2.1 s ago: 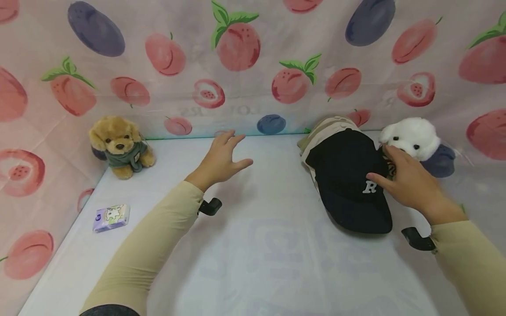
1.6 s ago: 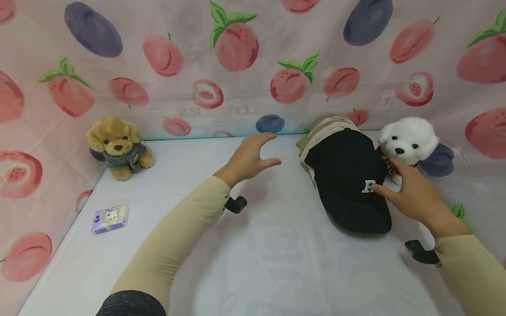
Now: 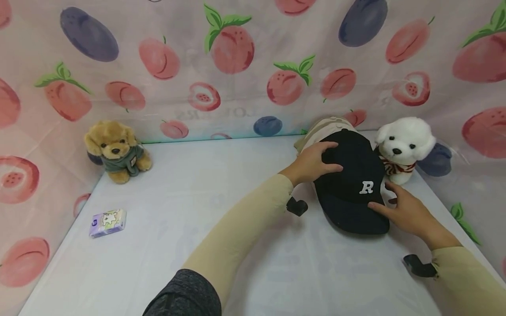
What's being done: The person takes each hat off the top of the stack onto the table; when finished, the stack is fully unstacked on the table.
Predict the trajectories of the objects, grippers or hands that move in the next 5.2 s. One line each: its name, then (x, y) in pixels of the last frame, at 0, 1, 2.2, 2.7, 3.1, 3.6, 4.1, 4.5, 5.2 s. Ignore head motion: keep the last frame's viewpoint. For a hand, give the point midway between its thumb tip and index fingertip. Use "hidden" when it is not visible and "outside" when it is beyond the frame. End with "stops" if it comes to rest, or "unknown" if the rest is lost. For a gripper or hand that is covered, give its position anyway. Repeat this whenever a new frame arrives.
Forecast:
navy cap with white R: (350, 180) (351, 181) (351, 184) (348, 181) (340, 179) (331, 173) (314, 169) (298, 167) (283, 164)
left hand: (341, 156) (347, 159) (344, 162) (336, 155) (325, 149) (310, 144) (289, 141) (274, 138) (261, 136)
right hand: (378, 191) (376, 194) (375, 196) (375, 192) (369, 189) (361, 180) (343, 172) (329, 173) (315, 174)

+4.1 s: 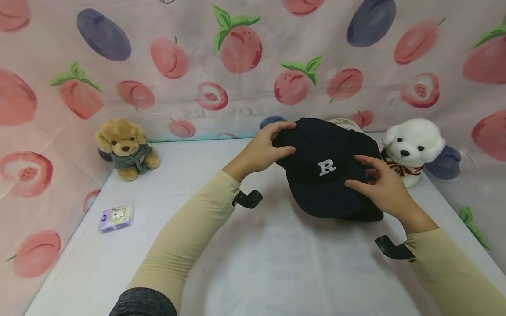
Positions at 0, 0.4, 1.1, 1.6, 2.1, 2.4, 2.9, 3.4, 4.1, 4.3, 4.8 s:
navy cap with white R: (322, 165) (305, 164) (291, 161) (284, 160) (276, 157) (272, 156) (259, 156) (242, 156) (224, 155) (218, 155) (206, 155)
left hand: (296, 137) (282, 134) (269, 133) (263, 131) (258, 129) (254, 128) (243, 127) (230, 125) (213, 124) (208, 123) (197, 123)
right hand: (351, 168) (337, 169) (323, 171) (315, 176) (299, 181) (294, 180) (281, 177) (264, 175) (245, 173) (240, 173) (228, 172)

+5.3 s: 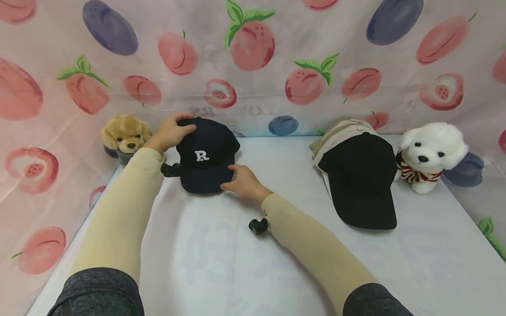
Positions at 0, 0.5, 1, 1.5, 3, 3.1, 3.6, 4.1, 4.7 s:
navy cap with white R: (206, 154) (202, 155) (197, 155) stops
left hand: (197, 122) (194, 123) (192, 125) (193, 125) (258, 146) (265, 148) (294, 154) (318, 159) (335, 162)
right hand: (227, 175) (221, 175) (215, 177) (213, 177) (308, 184) (317, 185) (357, 187) (386, 194) (388, 196)

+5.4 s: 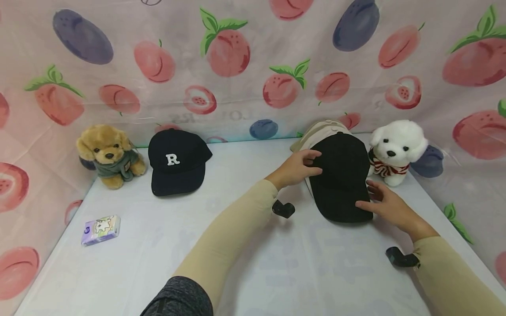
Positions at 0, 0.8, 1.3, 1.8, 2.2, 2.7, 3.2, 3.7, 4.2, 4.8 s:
plain black cap: (341, 176) (343, 177) (344, 175) (335, 170) (321, 167) (301, 167) (280, 168) (269, 169) (262, 171) (256, 172)
left hand: (322, 162) (326, 163) (326, 160) (315, 154) (300, 146) (279, 144) (260, 144) (249, 146) (244, 147) (238, 149)
right hand: (362, 190) (363, 187) (366, 184) (361, 180) (348, 178) (327, 177) (307, 176) (292, 179) (286, 179) (280, 180)

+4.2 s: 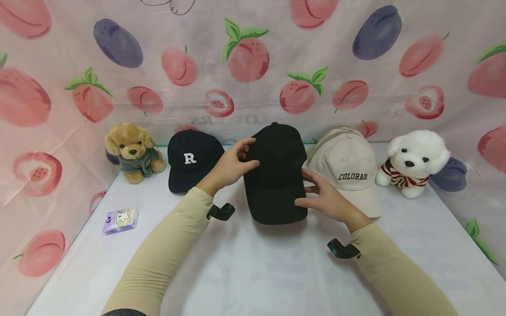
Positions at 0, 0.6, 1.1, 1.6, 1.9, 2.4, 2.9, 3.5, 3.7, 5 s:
plain black cap: (275, 173) (269, 174) (268, 172) (265, 168) (263, 166) (260, 165) (256, 163) (251, 162) (248, 162) (238, 161)
left hand: (259, 150) (252, 152) (249, 151) (247, 147) (245, 145) (241, 144) (239, 142) (234, 143) (231, 143) (222, 143)
right hand: (298, 184) (292, 184) (289, 181) (285, 177) (282, 174) (276, 171) (272, 172) (267, 170) (264, 170) (253, 170)

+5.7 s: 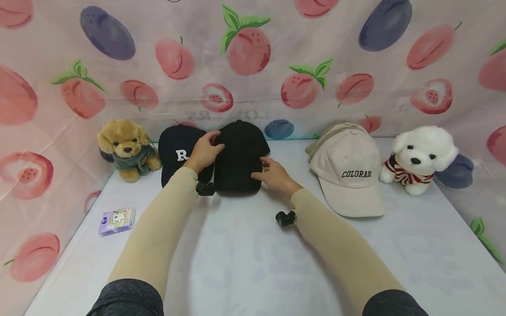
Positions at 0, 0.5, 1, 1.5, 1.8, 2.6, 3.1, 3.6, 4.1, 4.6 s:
left hand: (224, 138) (234, 142) (264, 151) (290, 158) (300, 159) (315, 156) (323, 154) (327, 155) stops
right hand: (258, 165) (282, 173) (313, 182) (344, 187) (356, 189) (376, 191) (374, 192) stops

